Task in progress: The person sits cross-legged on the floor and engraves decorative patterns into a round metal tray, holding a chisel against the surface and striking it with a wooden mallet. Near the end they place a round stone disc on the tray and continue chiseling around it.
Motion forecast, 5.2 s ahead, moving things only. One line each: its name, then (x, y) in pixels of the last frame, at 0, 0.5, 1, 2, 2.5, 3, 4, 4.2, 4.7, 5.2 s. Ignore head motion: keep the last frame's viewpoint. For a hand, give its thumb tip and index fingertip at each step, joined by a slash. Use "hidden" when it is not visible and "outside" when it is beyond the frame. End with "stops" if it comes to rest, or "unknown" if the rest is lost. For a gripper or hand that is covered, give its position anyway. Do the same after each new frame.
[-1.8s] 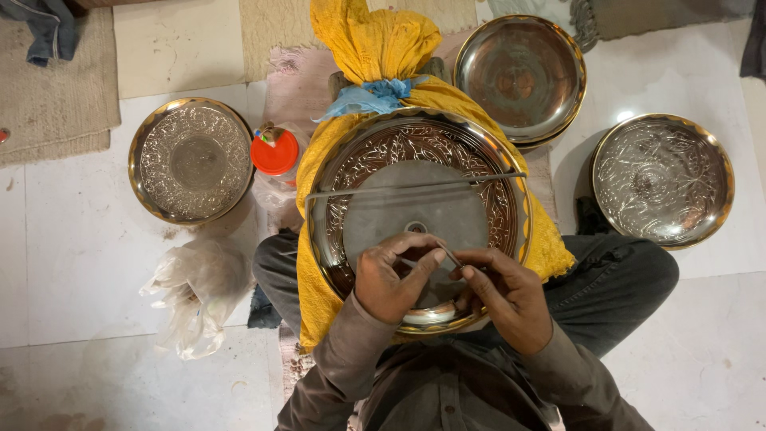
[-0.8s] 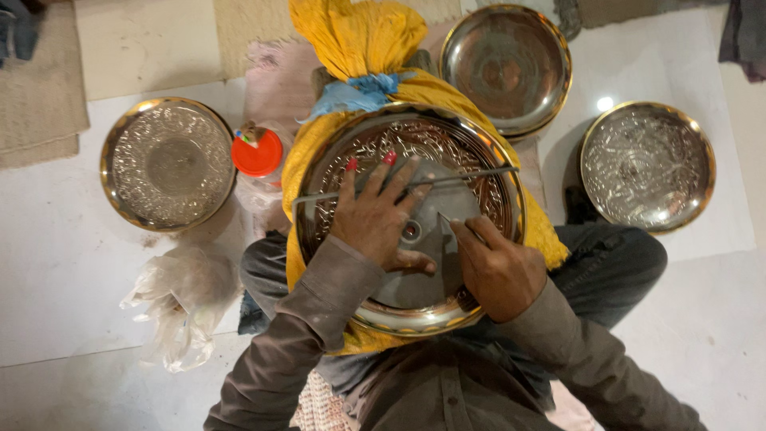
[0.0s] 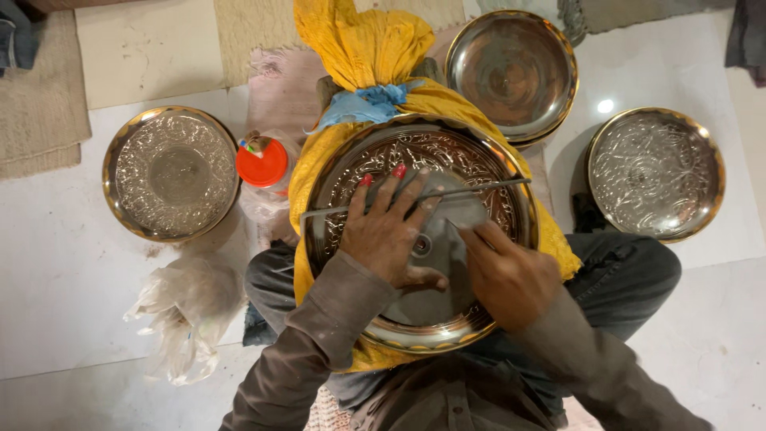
small metal chisel: (456, 226) (452, 229) (464, 248) (458, 254) (433, 231) (447, 251) (443, 248) (442, 247) (432, 239) (442, 244)
right hand: (470, 254)/(462, 232) (467, 256)/(460, 233) (472, 259)/(463, 237) (464, 266)/(455, 241) (450, 277)/(446, 247) (455, 273)/(446, 248) (455, 274)/(444, 247) (455, 274)/(445, 247) (442, 275)/(442, 251) (454, 268)/(447, 244)

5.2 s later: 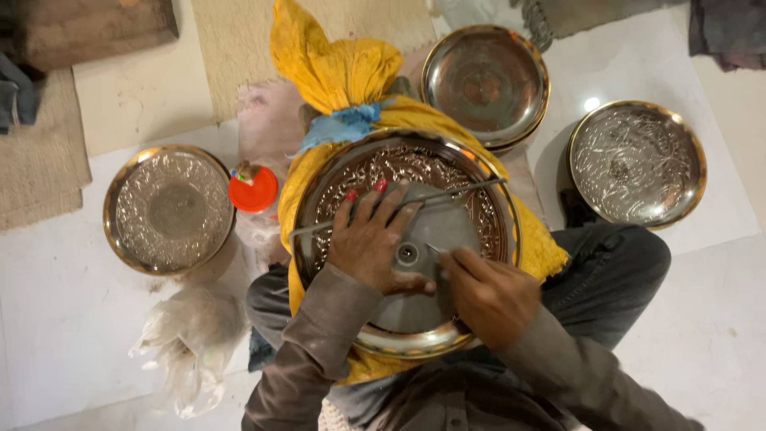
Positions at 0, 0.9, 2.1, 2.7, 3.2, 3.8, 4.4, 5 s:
small metal chisel: (434, 251) (421, 236) (443, 259) (443, 259) (423, 243) (441, 259) (440, 254) (419, 234)

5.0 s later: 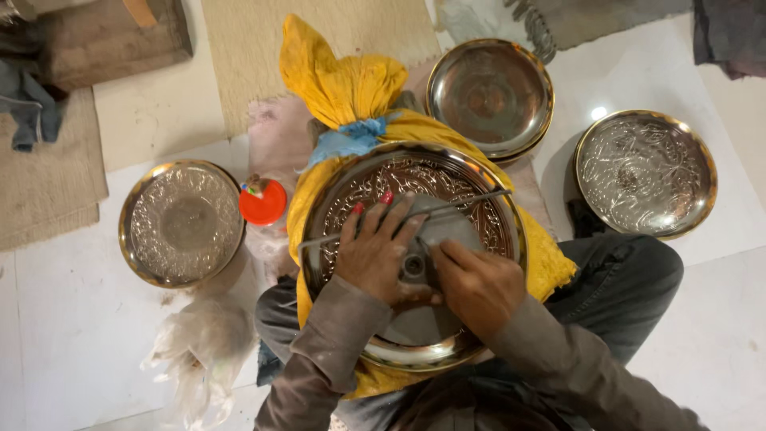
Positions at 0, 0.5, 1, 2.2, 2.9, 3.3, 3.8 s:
small metal chisel: (426, 245) (448, 268) (425, 246) (449, 268) (446, 267) (431, 253) (439, 258)

